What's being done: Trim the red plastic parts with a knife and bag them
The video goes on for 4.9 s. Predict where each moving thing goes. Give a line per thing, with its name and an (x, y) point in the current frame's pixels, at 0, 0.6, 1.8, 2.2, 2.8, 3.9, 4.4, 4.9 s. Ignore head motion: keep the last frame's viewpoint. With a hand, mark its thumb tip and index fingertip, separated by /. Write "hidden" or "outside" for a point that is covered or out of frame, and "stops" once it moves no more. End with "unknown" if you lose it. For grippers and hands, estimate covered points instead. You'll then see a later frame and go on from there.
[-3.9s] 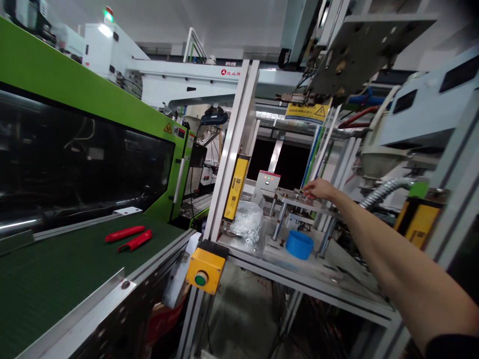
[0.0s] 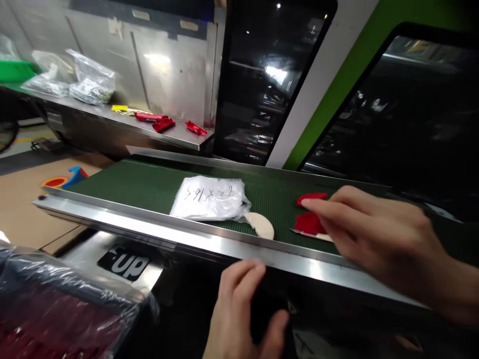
red plastic handle shell: (309, 223) (244, 354) outside (269, 352) (277, 340) (278, 331) outside outside
craft knife with cream handle: (318, 236) (321, 235) outside outside outside (338, 348) outside (310, 354)
left hand: (269, 311)/(264, 274) (232, 288)/(265, 294) (234, 320)/(240, 307) (239, 319)/(246, 307) (250, 324)/(250, 315) (247, 334)/(252, 350) (243, 326)/(241, 312) outside/(258, 345)

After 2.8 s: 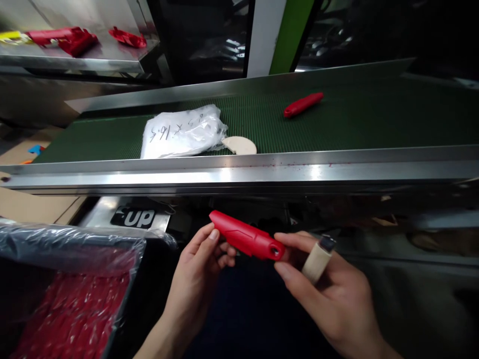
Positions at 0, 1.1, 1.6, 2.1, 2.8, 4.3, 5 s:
red plastic handle shell: (246, 236) (253, 231) (229, 255) (223, 296) (221, 306) (221, 297) (214, 273)
craft knife with cream handle: (318, 260) (308, 231) (279, 296) (272, 238) (276, 244) (278, 274) (281, 305)
left hand: (224, 232)/(227, 226) (222, 240)/(230, 249) (218, 235)/(219, 226) (219, 256)/(228, 244) (218, 264)/(231, 253) (219, 256)/(225, 246) (208, 238)/(213, 231)
right hand: (283, 262)/(278, 241) (290, 226)/(283, 218) (264, 298)/(249, 265) (270, 250)/(241, 234) (270, 256)/(243, 242) (273, 283)/(242, 273) (265, 315)/(235, 305)

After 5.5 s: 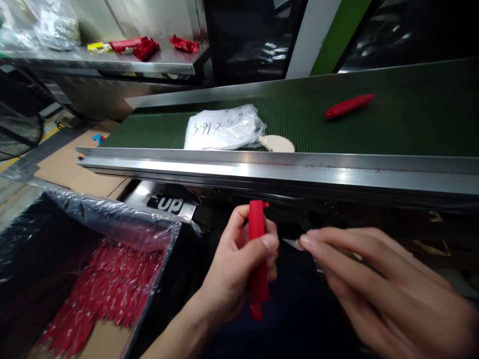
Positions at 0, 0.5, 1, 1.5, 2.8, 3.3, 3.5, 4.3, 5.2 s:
red plastic handle shell: (257, 259) (261, 276) (261, 278) (259, 283) (262, 291) (270, 290) (274, 289) (293, 142) (302, 125)
red plastic handle shell: (350, 106) (350, 106) (350, 106) (350, 106) (350, 106) (350, 106) (350, 106) (350, 106) (412, 135)
craft knife with cream handle: (341, 251) (335, 235) (343, 236) (336, 243) (345, 246) (356, 244) (355, 245) (363, 238) (443, 235)
left hand: (273, 229)/(263, 220) (287, 254)/(274, 242) (289, 257)/(277, 245) (278, 257)/(282, 246) (276, 260)/(293, 258) (280, 248)/(311, 297) (285, 247)/(315, 293) (318, 146)/(311, 135) (421, 136)/(414, 100)
right hand: (332, 269)/(303, 251) (324, 248)/(295, 227) (330, 246)/(305, 226) (326, 254)/(300, 234) (328, 255)/(303, 242) (337, 254)/(308, 243) (340, 254)/(312, 241) (352, 242)/(339, 224) (419, 235)/(417, 211)

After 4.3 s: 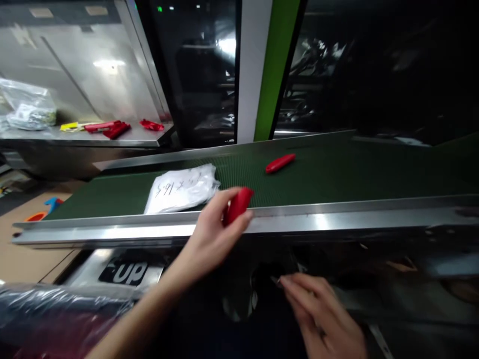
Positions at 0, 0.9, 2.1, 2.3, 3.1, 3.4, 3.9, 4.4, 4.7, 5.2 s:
red plastic handle shell: (239, 204) (252, 183) stops
red plastic handle shell: (281, 163) (299, 207) outside outside (211, 317) (209, 312) (216, 350) (219, 354) outside outside
craft knife with cream handle: (307, 296) (363, 278) (265, 295) (265, 296) outside (291, 350) (276, 302) (281, 302) (302, 290) (277, 315)
left hand: (251, 212)/(248, 201) (311, 204)/(303, 176) (220, 299)/(239, 303) (220, 299)/(239, 302) (214, 267)/(231, 260) (214, 264)/(227, 257) (245, 324)/(238, 298) (249, 328)/(243, 303) (242, 341)/(244, 317) (236, 341)/(249, 324)
right hand: (302, 300)/(283, 283) (348, 282)/(337, 260) (265, 309)/(239, 296) (265, 313)/(240, 298) outside outside/(260, 348) (278, 314)/(247, 298) (283, 313)/(252, 297) (297, 301)/(270, 282) (282, 324)/(250, 308)

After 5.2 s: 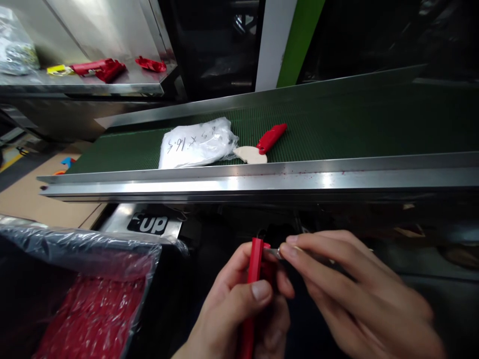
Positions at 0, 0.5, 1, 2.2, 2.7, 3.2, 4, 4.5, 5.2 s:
red plastic handle shell: (252, 296) (270, 320) (251, 327) (233, 252) (230, 250) (213, 243) (239, 232) (246, 240) (224, 234)
craft knife with cream handle: (318, 261) (336, 240) (322, 248) (297, 303) (301, 283) (352, 142) (336, 152) stops
left hand: (270, 281)/(281, 267) (280, 322)/(293, 291) (240, 280)/(268, 292) (215, 204)/(242, 197) (212, 204)/(237, 197) (191, 209)/(204, 203) (207, 243)/(211, 229) (206, 254)/(214, 238) (202, 241)/(208, 227)
right hand: (314, 269)/(282, 254) (323, 256)/(299, 235) (320, 279)/(283, 267) (284, 332)/(250, 314) (283, 314)/(251, 302) (338, 143)/(319, 121) (294, 248)/(284, 230) (292, 237)/(284, 221) (261, 258)/(253, 243)

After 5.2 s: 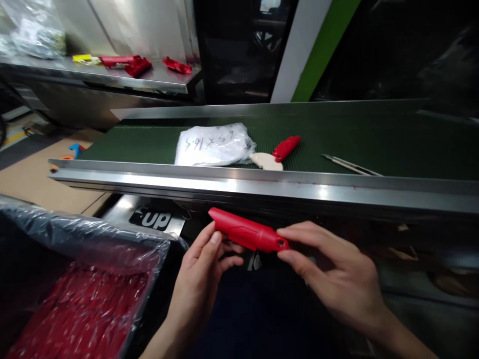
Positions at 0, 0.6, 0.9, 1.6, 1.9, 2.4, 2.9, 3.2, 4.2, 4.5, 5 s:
red plastic handle shell: (248, 232) (179, 260) (189, 245) (213, 211) (221, 228) (241, 253) (248, 254) (250, 255) (311, 228) (289, 260) (270, 256)
small clear plastic bag: hidden hidden hidden (237, 183) (249, 213) (265, 250) (269, 269) (271, 260) (260, 248) (264, 251) (256, 240)
left hand: (226, 236)/(228, 224) (178, 244)/(178, 228) unknown
right hand: (284, 257)/(279, 242) (237, 150)/(244, 153) (235, 142)/(242, 145) (250, 181)/(252, 185) (262, 207)/(259, 205) (279, 258)/(269, 258) (280, 248)/(271, 247) (274, 261)/(276, 269) (349, 255)/(343, 243) (322, 299)/(307, 288) (304, 290)/(288, 277)

